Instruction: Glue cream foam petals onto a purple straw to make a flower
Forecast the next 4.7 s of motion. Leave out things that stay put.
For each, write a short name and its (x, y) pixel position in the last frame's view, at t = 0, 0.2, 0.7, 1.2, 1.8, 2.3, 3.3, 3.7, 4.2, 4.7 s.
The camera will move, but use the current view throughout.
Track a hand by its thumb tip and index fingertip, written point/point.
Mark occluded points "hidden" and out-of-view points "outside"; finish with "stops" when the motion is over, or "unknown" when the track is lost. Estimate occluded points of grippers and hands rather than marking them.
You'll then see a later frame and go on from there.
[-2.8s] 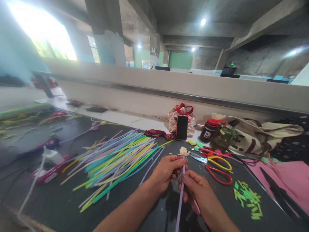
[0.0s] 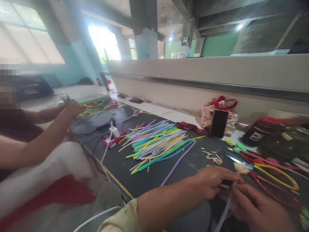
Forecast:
purple straw with cream foam flower: (241, 169) (235, 169) (242, 184) (255, 214) (267, 224) (258, 218) (234, 180) (223, 166) (224, 178) (228, 186)
left hand: (239, 180)/(238, 182) (239, 183)/(237, 185) (247, 199)/(244, 200) (252, 226)/(243, 225) (255, 223)/(248, 229) (254, 223)/(249, 227) (234, 185)/(227, 192) (222, 172)/(218, 177) (219, 182)/(218, 187) (221, 189)/(217, 194)
right hand: (228, 190)/(229, 197) (226, 192)/(228, 203) (230, 210)/(231, 223) outside/(266, 215) outside/(262, 212) outside/(247, 205) (251, 212)/(243, 176) (243, 191)/(235, 170) (231, 196)/(218, 169) (242, 212)/(220, 176)

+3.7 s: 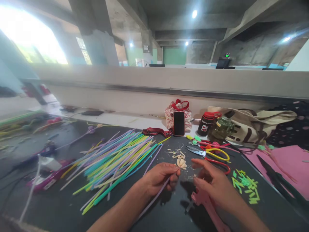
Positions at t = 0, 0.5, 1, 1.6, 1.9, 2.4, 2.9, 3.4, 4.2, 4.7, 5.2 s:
purple straw with cream foam flower: (181, 164) (184, 174) (186, 182) (185, 181) (190, 192) (188, 188) (186, 185) (187, 183) (186, 172) (184, 173) (183, 172)
left hand: (180, 170)/(178, 177) (179, 180)/(180, 186) (180, 188)/(178, 194) (181, 187)/(179, 194) (186, 193)/(183, 200) (182, 190)/(181, 194) (180, 187)/(179, 190) (183, 185)/(183, 192) (183, 176)/(183, 183) (181, 177)/(183, 180) (180, 179)/(182, 179)
right hand: (198, 180)/(191, 164) (189, 190)/(179, 168) (197, 201)/(177, 176) (193, 195)/(178, 175) (193, 181)/(188, 182) (190, 182)/(187, 189) (188, 180)/(186, 187) (190, 179)/(185, 183) (189, 181)/(178, 166) (187, 183)/(176, 166) (184, 176)/(175, 169)

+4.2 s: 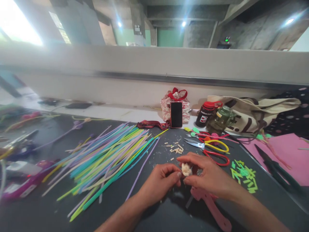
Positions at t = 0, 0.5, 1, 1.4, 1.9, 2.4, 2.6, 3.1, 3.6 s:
purple straw with cream foam flower: (186, 170) (183, 171) (182, 170) (183, 170) (182, 171) (172, 154) (169, 149) (183, 161) (176, 158)
left hand: (182, 175)/(182, 182) (181, 177)/(183, 179) (179, 178)/(181, 177) (181, 174)/(180, 180) (180, 175)/(177, 179) (172, 161)/(169, 166) (169, 156)/(168, 162) (180, 166)/(181, 169) (175, 163)/(174, 167)
right hand: (190, 179)/(177, 164) (188, 183)/(175, 164) (184, 174)/(174, 167) (182, 175)/(174, 168) (185, 181)/(173, 171) (190, 176)/(181, 155) (190, 178)/(177, 163) (182, 171)/(175, 155) (193, 167)/(186, 152)

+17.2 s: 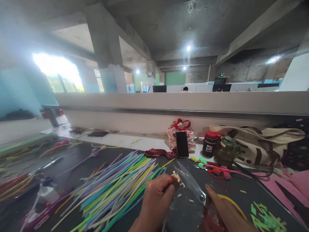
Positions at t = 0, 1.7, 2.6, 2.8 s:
purple straw with cream foam flower: (174, 177) (178, 183) (179, 189) (187, 197)
scissors with yellow and red handles: hidden (219, 196) (217, 183) (215, 184)
left hand: (172, 184)/(177, 193) (174, 192)/(178, 205) (179, 198)/(182, 207) (184, 203)/(187, 215)

